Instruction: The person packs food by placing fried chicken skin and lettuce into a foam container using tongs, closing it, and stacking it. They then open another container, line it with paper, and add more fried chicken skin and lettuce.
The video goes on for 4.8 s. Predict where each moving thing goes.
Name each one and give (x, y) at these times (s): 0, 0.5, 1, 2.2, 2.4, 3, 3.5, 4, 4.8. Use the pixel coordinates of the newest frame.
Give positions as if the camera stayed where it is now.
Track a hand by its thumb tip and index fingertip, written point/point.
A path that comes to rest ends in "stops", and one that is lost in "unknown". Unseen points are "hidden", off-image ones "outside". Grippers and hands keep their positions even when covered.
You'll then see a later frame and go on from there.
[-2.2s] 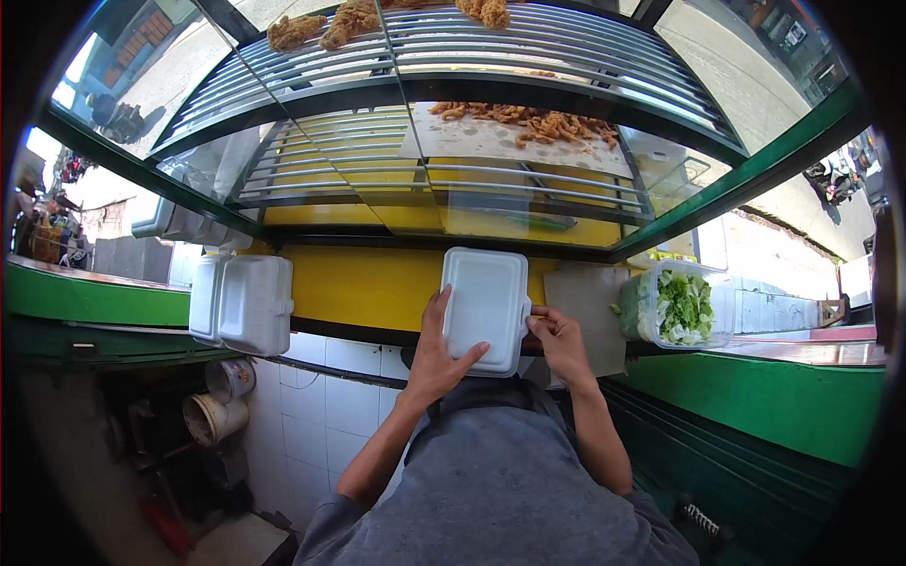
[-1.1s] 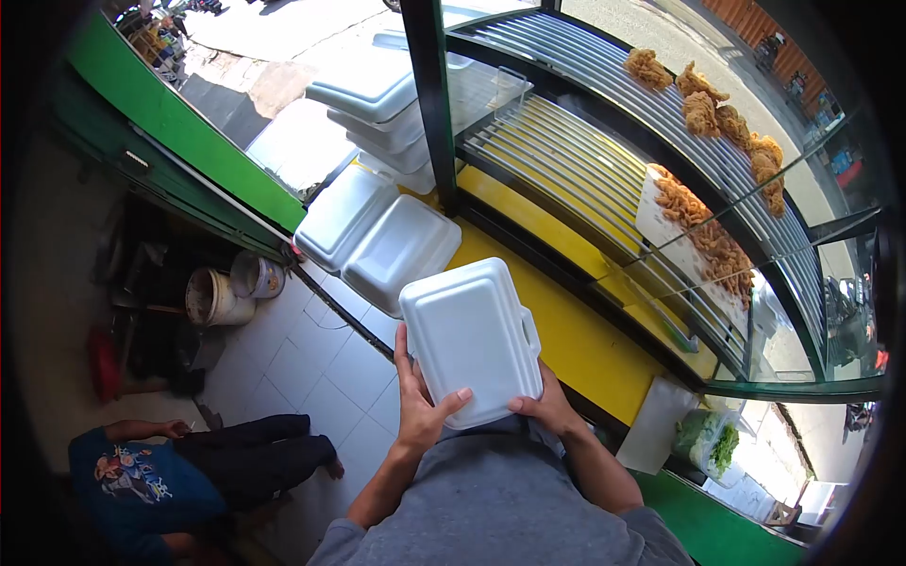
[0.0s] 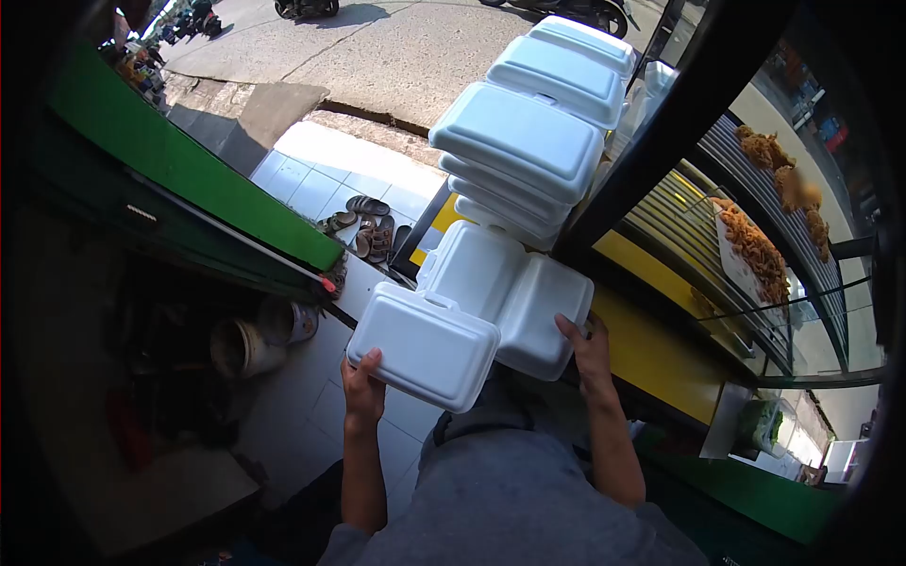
closed white foam container: (423, 345) (416, 330) (459, 295) (482, 265) stops
stack of open foam containers: (510, 294) (537, 312) (619, 359) (630, 344) (630, 344) (609, 342) (604, 332) (603, 337) (591, 334)
open white foam container: hidden hidden hidden hidden hidden hidden hidden (607, 327) (649, 325)
left hand: (374, 351)/(378, 330) (364, 337)/(371, 315) (425, 296)/(413, 284) (455, 262)/(424, 246) (449, 266)/(421, 250) (507, 338)/(510, 313) (513, 351)/(515, 351) (521, 349)/(522, 348) (521, 348)/(520, 339)
right hand: (559, 317)/(573, 309) (594, 327)/(610, 322) (687, 362)/(683, 353) (498, 313)/(502, 281) (535, 339)/(551, 300) (636, 359)/(679, 353) (526, 367)/(559, 317) (530, 362)/(554, 322) (606, 384)/(659, 351)

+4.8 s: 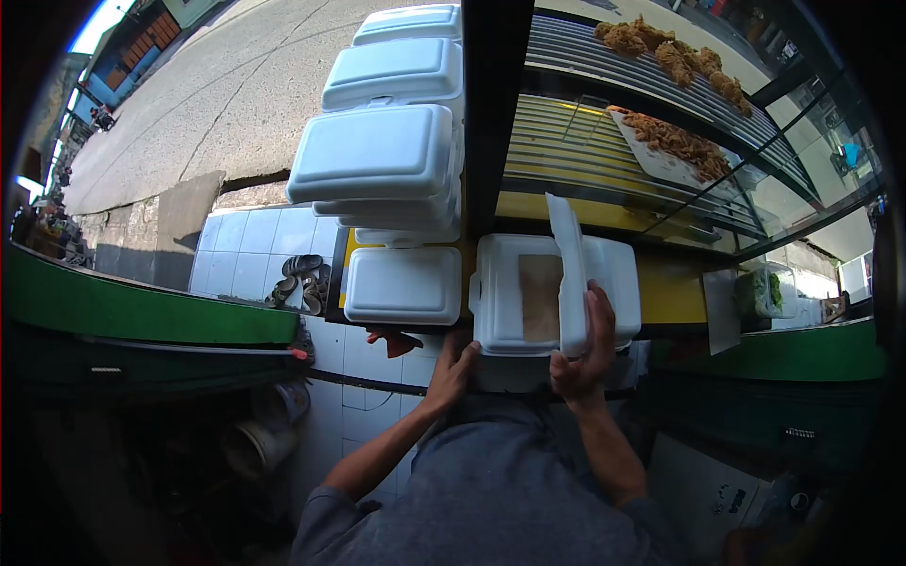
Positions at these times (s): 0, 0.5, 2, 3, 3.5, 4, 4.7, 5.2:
open white foam container: (571, 276) (772, 329) (720, 286) (772, 267) (791, 254) stops
brown paper liner sheet: (722, 310) (722, 310) (722, 310) (723, 300) (746, 291) (708, 299) (690, 296) (682, 296)
left hand: (474, 343)/(472, 333) (467, 353)/(463, 346) (657, 307)/(645, 267) (712, 313)/(710, 290) (743, 311)/(730, 294) (721, 289)/(709, 284) (711, 319)/(707, 275) (694, 321)/(690, 278)
right hand: (556, 351)/(600, 292) (759, 348)/(756, 335) (707, 307)/(707, 304) (718, 319)/(720, 314) (751, 309)/(753, 307) (732, 302)/(729, 304) (711, 291)/(712, 295) (706, 295)/(709, 293)

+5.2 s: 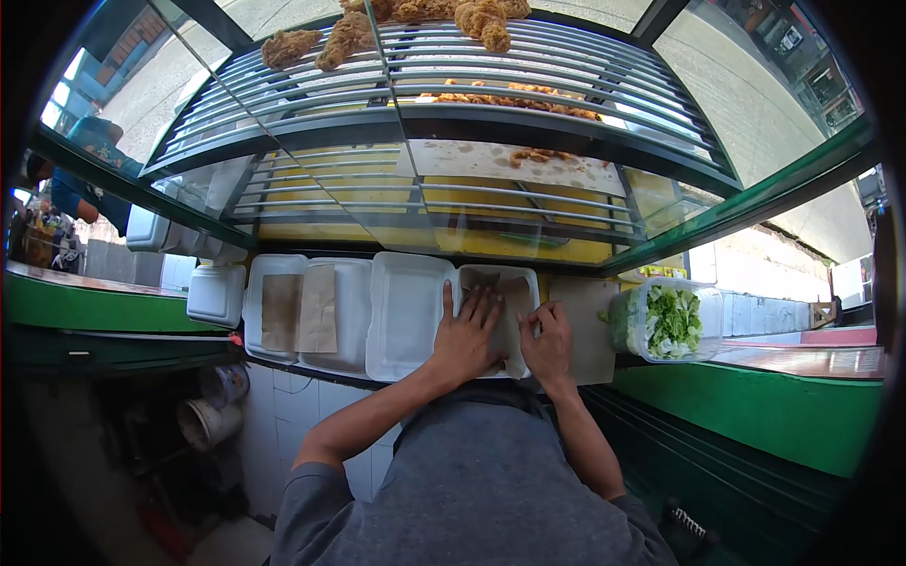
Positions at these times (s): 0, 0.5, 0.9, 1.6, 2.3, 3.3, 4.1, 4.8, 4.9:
open white foam container: (447, 317) (447, 317) (447, 317) (447, 317) (447, 317) (393, 325) (433, 322) (361, 336) (359, 336)
brown paper liner sheet: (498, 317) (496, 313) (494, 317) (495, 316) (498, 312) (454, 326) (460, 325) (424, 332) (422, 331)
sliding glass door panel: (580, 134) (580, 134) (580, 134) (580, 134) (580, 134) (580, 134) (580, 134) (523, 125) (480, 123)
left hand: (503, 352)/(498, 297) (486, 348)/(489, 300) (477, 341)/(482, 297) (475, 325)/(487, 295) (472, 339)/(480, 310) (425, 372)/(418, 359) (430, 371)/(429, 361) (394, 391)/(394, 380) (394, 392)/(393, 380)
right hand: (524, 321)/(532, 318) (507, 338)/(497, 295) (512, 330)/(495, 287) (511, 325)/(503, 291) (503, 331)/(497, 295) (490, 351)/(498, 327) (464, 334)/(473, 282) (552, 258)/(626, 191) (499, 267)/(573, 184)

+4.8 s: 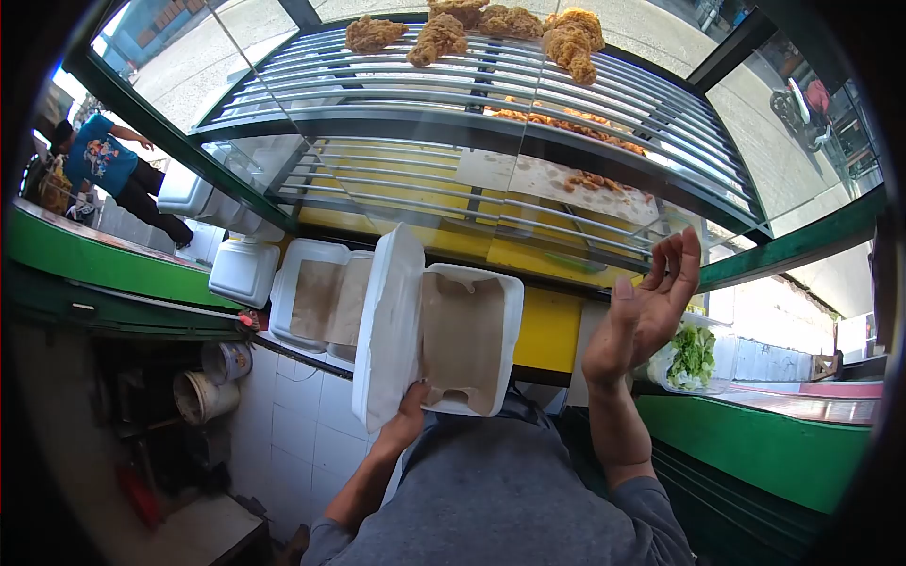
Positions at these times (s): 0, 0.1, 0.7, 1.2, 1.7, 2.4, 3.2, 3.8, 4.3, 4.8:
open white foam container: (428, 334) (425, 333) (411, 330) (465, 327) (427, 332) (433, 329) (467, 320) stops
brown paper liner sheet: (462, 338) (459, 337) (446, 333) (499, 338) (462, 335) (468, 337) (504, 332) stops
metal tongs with green handle: hidden hidden hidden (573, 280) (551, 306) (615, 277) (617, 326) (620, 216) (622, 324) (629, 218)
sliding glass door panel: (595, 156) (558, 147) (391, 121) stops
small curled fried chicken skin piece: hidden hidden hidden hidden hidden hidden (545, 274) (497, 314) stops
left hand: (423, 393)/(423, 381) (422, 394)/(422, 382) (417, 392)/(411, 377) (448, 375)/(454, 374) (423, 383)/(430, 374) (427, 384)/(433, 376) (459, 375)/(465, 373) stops
right hand: (622, 282)/(687, 232) (577, 284)/(649, 220) (553, 263)/(583, 236) (576, 301)/(591, 295) (562, 360)/(559, 372) (647, 346)/(663, 303) (666, 386)/(673, 338) (659, 263)/(660, 245) (670, 390)/(686, 341) (659, 267)/(665, 256)

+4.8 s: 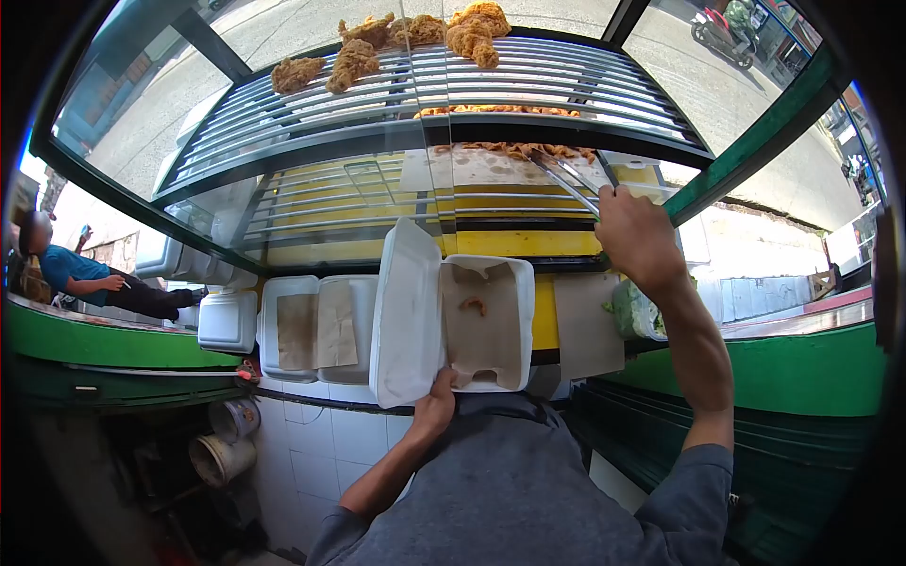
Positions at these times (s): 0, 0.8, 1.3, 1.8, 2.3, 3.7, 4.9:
metal tongs with green handle: (569, 181) (581, 204) (594, 218) (591, 201) (578, 194) (547, 184) (581, 198)
fried chicken skin clump: (537, 154) (522, 162) (489, 293) (489, 294) (487, 295) (484, 297) (488, 303)
fried chicken skin strip: hidden hidden hidden (557, 178) (508, 281) stops
right hand: (611, 219)/(614, 208) (617, 253)/(627, 220) (647, 277)/(657, 229) (645, 232)/(642, 220) (621, 247)/(638, 220) (593, 219)/(591, 188) (617, 240)/(624, 222)

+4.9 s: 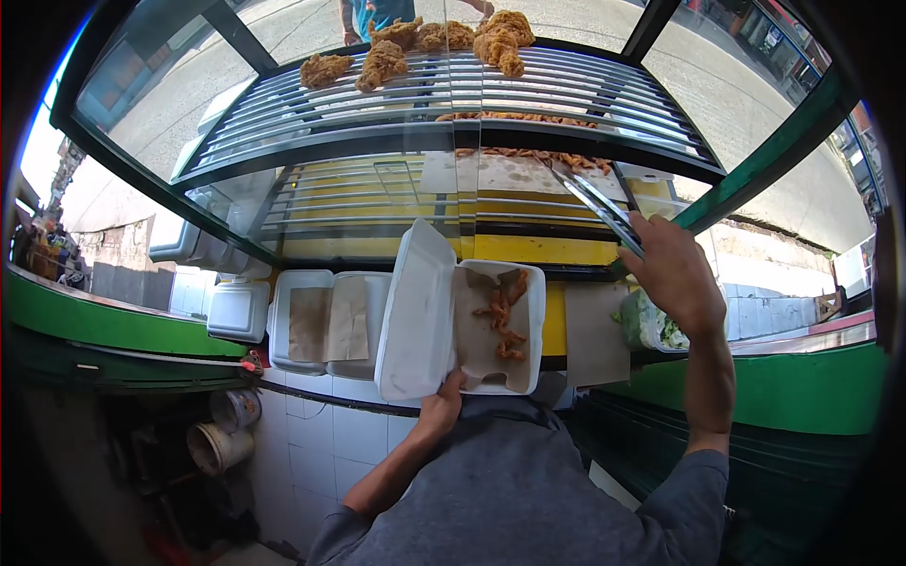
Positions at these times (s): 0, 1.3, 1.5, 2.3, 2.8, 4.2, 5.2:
metal tongs with green handle: (597, 208) (595, 289) (613, 197) (606, 194) (603, 223) (587, 230) (585, 224)
right hand: (630, 250)/(637, 233) (654, 357)/(666, 300) (636, 240)/(649, 214) (635, 238)/(644, 234) (637, 283)/(650, 256) (640, 296)/(648, 252) (640, 284)/(645, 239)

